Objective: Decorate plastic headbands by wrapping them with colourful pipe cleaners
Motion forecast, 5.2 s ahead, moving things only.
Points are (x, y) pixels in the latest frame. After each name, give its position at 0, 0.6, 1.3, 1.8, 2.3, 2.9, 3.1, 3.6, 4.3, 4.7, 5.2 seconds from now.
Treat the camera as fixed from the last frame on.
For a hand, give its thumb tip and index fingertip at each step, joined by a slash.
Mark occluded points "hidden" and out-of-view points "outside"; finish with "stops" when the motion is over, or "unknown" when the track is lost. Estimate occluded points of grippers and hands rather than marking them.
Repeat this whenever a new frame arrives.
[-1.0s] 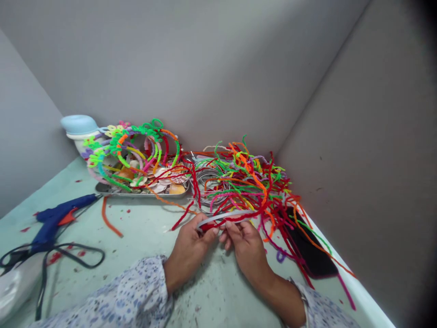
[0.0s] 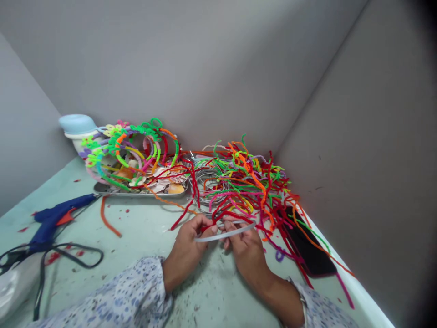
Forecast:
white plastic headband: (225, 235) (225, 235) (216, 231) (228, 233) (226, 246) (222, 251) (221, 250) (215, 251) (195, 189) (201, 187) (201, 185)
red pipe cleaner: (222, 215) (218, 209) (219, 207) (221, 205) (221, 206) (223, 207) (225, 208) (229, 209) (247, 238) (245, 227) (243, 238)
left hand: (218, 226)/(213, 232) (218, 226)/(213, 234) (214, 225)/(211, 236) (217, 230)/(216, 225) (217, 227)/(220, 225) (219, 229)/(222, 225) (219, 230)/(223, 226) (218, 226)/(219, 225) (215, 219)/(214, 217) (218, 222)/(217, 218) (218, 222)/(217, 223)
right hand: (226, 223)/(222, 233) (227, 222)/(223, 223) (226, 229)/(221, 227) (230, 219)/(228, 220) (231, 223)/(227, 222) (233, 230)/(227, 221) (233, 230)/(227, 221) (232, 232)/(228, 219) (223, 227)/(218, 222) (225, 227)/(221, 224) (227, 226)/(225, 218)

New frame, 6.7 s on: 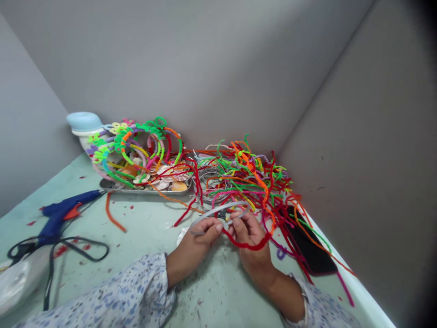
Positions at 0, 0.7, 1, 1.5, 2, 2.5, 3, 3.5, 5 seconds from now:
white plastic headband: (218, 209) (228, 221) (230, 219) (230, 216) (227, 237) (222, 224) (221, 226) (227, 232) (226, 235)
red pipe cleaner: (247, 246) (250, 245) (246, 234) (238, 220) (231, 215) (220, 207) (216, 201) (217, 201) (225, 204)
left hand: (224, 224)/(224, 236) (223, 230)/(223, 231) (220, 226)/(221, 225) (220, 224)/(220, 224) (223, 224)/(218, 227) (220, 225)/(215, 229) (218, 223)/(215, 232) (218, 220)/(217, 222) (221, 223)/(224, 221)
right hand: (235, 218)/(231, 219) (234, 217)/(232, 220) (233, 219)/(231, 223) (233, 219)/(229, 230) (230, 222)/(226, 229) (233, 223)/(228, 220) (233, 224)/(227, 223) (236, 220)/(232, 220) (239, 224)/(235, 220)

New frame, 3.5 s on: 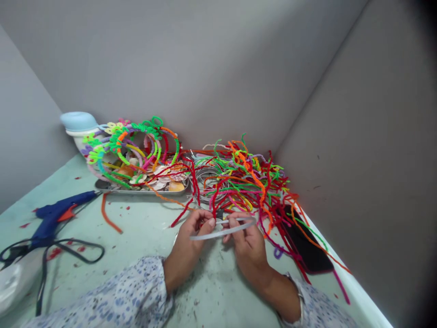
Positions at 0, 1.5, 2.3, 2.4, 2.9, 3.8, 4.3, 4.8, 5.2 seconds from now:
white plastic headband: (223, 232) (223, 235) (185, 177) (190, 173) (195, 171) (211, 193) (214, 207) (216, 206) (220, 199)
red pipe cleaner: (214, 200) (221, 204) (228, 202) (232, 213) (239, 225) (237, 261) (239, 262) (235, 259) (239, 260)
left hand: (215, 220)/(213, 222) (218, 223)/(220, 221) (209, 209)/(210, 208) (211, 209)/(212, 209) (214, 213)/(216, 215) (223, 225)/(223, 231) (221, 222)/(220, 236) (221, 222)/(218, 237) (218, 220)/(217, 233)
right hand: (232, 220)/(228, 219) (235, 223)/(232, 220) (219, 224)/(212, 218) (218, 225)/(212, 219) (223, 223)/(219, 216) (230, 219)/(227, 219) (233, 218)/(228, 218) stops

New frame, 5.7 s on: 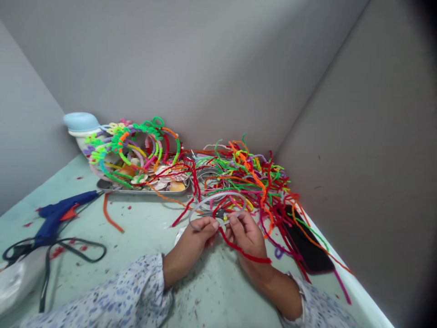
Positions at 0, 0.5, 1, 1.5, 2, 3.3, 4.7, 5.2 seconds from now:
white plastic headband: (220, 194) (221, 201) (227, 224) (229, 233) (227, 243) (222, 239) (220, 231) (223, 229)
red pipe cleaner: (241, 251) (243, 254) (240, 257) (237, 230) (227, 225) (215, 201) stops
left hand: (221, 222)/(218, 236) (221, 224)/(220, 235) (223, 230)/(221, 231) (221, 228)/(218, 229) (220, 226)/(217, 230) (216, 220)/(212, 232) (215, 222)/(212, 232) (217, 224)/(214, 223)
right hand: (233, 216)/(229, 220) (232, 216)/(229, 220) (230, 217)/(229, 221) (227, 222)/(228, 228) (226, 224)/(226, 222) (227, 222)/(224, 227) (230, 221)/(227, 220) (234, 218)/(231, 221)

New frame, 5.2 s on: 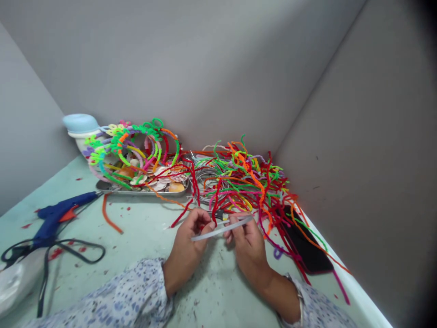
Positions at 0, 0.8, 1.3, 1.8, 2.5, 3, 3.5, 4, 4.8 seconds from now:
white plastic headband: (222, 230) (221, 226) (220, 234) (221, 232) (219, 244) (196, 202) (199, 194) (205, 187) (214, 209)
red pipe cleaner: (216, 202) (219, 203) (220, 206) (220, 205) (224, 206) (227, 213) (237, 226) (232, 222) (238, 241)
left hand: (216, 224)/(212, 223) (217, 225)/(218, 222) (220, 225)/(220, 223) (219, 225)/(221, 222) (218, 224)/(220, 224) (213, 214)/(213, 214) (215, 217)/(216, 219) (218, 220)/(219, 220) (219, 221)/(219, 232)
right hand: (233, 219)/(230, 221) (235, 220)/(232, 222) (236, 222)/(232, 223) (237, 222)/(233, 222) (235, 223)/(232, 222) (225, 224)/(218, 220) (224, 224)/(220, 221) (225, 226)/(221, 222) (232, 217)/(227, 219)

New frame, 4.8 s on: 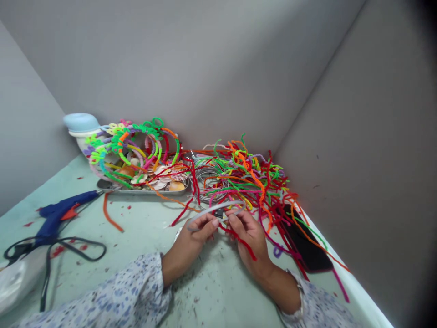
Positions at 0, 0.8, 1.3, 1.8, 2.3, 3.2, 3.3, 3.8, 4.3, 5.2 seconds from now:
white plastic headband: (214, 208) (215, 208) (220, 214) (224, 196) (225, 232) (226, 235) (225, 235) (217, 232) (217, 245) (220, 233)
red pipe cleaner: (238, 239) (235, 235) (233, 233) (227, 226) (219, 217) (217, 209) stops
left hand: (219, 219)/(218, 230) (219, 221)/(216, 234) (217, 228)/(217, 228) (217, 225)/(217, 224) (217, 224)/(214, 227) (218, 222)/(216, 228) (217, 222)/(215, 230) (214, 224)/(213, 231) (214, 221)/(210, 233) (214, 219)/(214, 227)
right hand: (231, 216)/(227, 218) (231, 217)/(226, 217) (231, 215)/(228, 221) (228, 216)/(228, 221) (227, 218)/(225, 222) (227, 218)/(226, 224) (226, 219)/(225, 225) (226, 222)/(222, 226) (225, 225)/(222, 226) (228, 222)/(226, 225)

